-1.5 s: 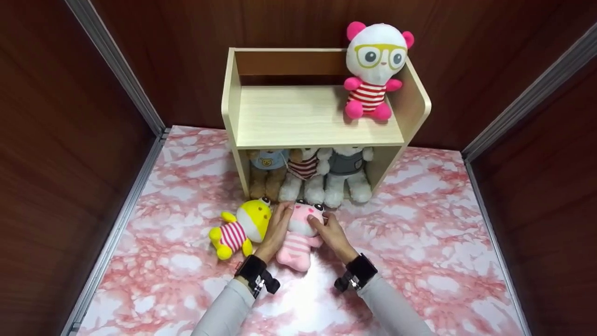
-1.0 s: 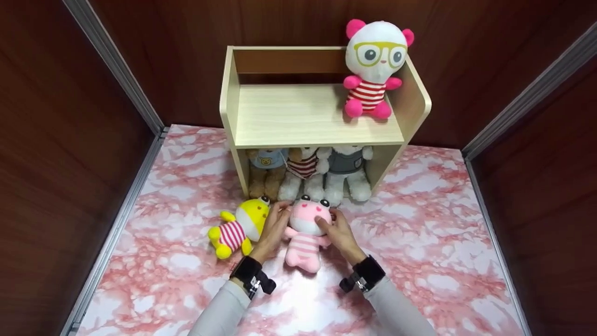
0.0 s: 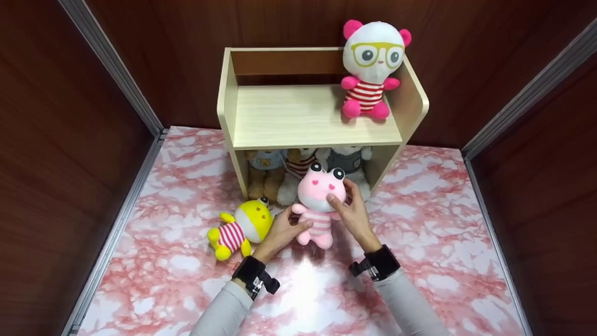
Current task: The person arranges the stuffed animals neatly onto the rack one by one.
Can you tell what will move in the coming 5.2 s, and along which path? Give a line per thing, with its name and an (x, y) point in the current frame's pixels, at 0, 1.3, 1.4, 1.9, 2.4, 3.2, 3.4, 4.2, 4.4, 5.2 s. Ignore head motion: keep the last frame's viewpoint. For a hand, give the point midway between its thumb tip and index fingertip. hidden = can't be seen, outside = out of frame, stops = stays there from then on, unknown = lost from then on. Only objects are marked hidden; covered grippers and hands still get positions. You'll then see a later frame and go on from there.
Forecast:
pink frog plush: (319, 204) (323, 188) (324, 186) (326, 159) (316, 100) (314, 62) (311, 62) (319, 64) stops
left hand: (314, 213) (317, 200) (318, 198) (318, 177) (310, 126) (305, 86) (307, 84) (315, 85) (313, 89) (284, 120)
right hand: (341, 184) (335, 198) (337, 196) (344, 179) (351, 182) (352, 187) stops

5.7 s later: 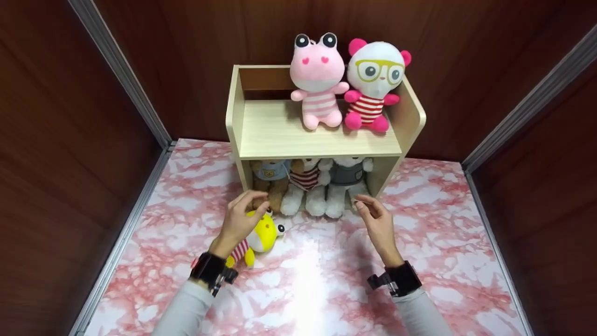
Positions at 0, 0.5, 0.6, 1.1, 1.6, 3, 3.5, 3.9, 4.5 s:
yellow frog plush with striped shirt: (253, 240) (250, 241) (252, 242) (258, 239) (290, 223) (322, 205) (320, 200) (314, 182) (286, 114)
left hand: (272, 195) (259, 225) (260, 229) (265, 222) (290, 213) (312, 204) (310, 206) (303, 192) (275, 128)
right hand: (362, 197) (365, 197) (365, 197) (365, 198) (359, 199) (340, 187) (341, 179) (358, 175) (364, 183)

